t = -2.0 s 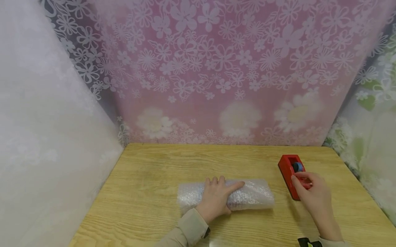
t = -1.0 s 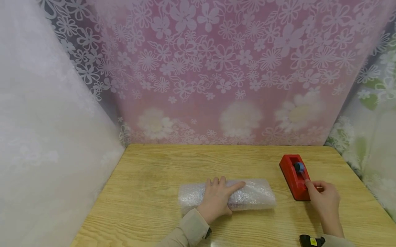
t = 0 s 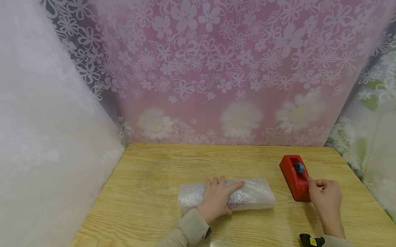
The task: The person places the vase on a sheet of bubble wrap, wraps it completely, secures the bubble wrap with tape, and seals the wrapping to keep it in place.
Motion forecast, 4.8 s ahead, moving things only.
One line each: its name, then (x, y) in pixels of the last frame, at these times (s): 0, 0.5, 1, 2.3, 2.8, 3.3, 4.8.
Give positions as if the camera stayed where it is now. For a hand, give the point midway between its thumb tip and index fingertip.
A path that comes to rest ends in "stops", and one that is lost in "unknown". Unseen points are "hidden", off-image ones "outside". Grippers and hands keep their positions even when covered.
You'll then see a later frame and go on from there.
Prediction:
right hand: (315, 181) (316, 181) (318, 185) (315, 188) (314, 187) (313, 190) (316, 194)

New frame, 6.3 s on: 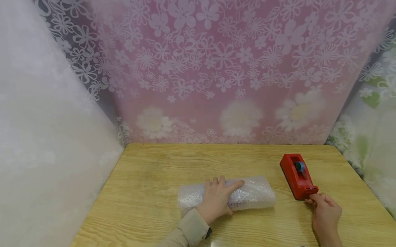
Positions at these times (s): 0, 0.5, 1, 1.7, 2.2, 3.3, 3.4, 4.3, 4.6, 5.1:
strip of clear tape: (311, 194) (313, 194) (280, 190) (249, 185) (239, 196) stops
right hand: (316, 196) (318, 190) (287, 186) (252, 186) (243, 195) (242, 201) (242, 201) (242, 203) (243, 201) (241, 199)

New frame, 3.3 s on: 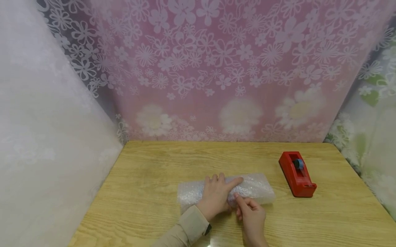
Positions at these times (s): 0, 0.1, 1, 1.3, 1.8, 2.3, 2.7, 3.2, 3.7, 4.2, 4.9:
right hand: (241, 198) (241, 198) (241, 200) (242, 198) (240, 196) (241, 199) (240, 200) (240, 201) (240, 204) stops

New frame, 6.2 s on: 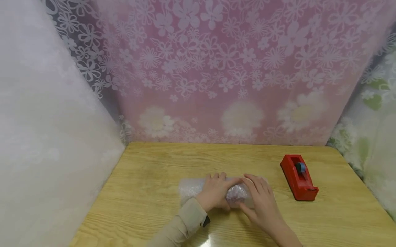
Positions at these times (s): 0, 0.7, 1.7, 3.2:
vase rolled in bubble wrap: (225, 191) (224, 190) (222, 187) (224, 172)
left hand: (242, 194) (244, 190) (228, 188) (225, 172)
right hand: (241, 189) (240, 189) (241, 184) (242, 172)

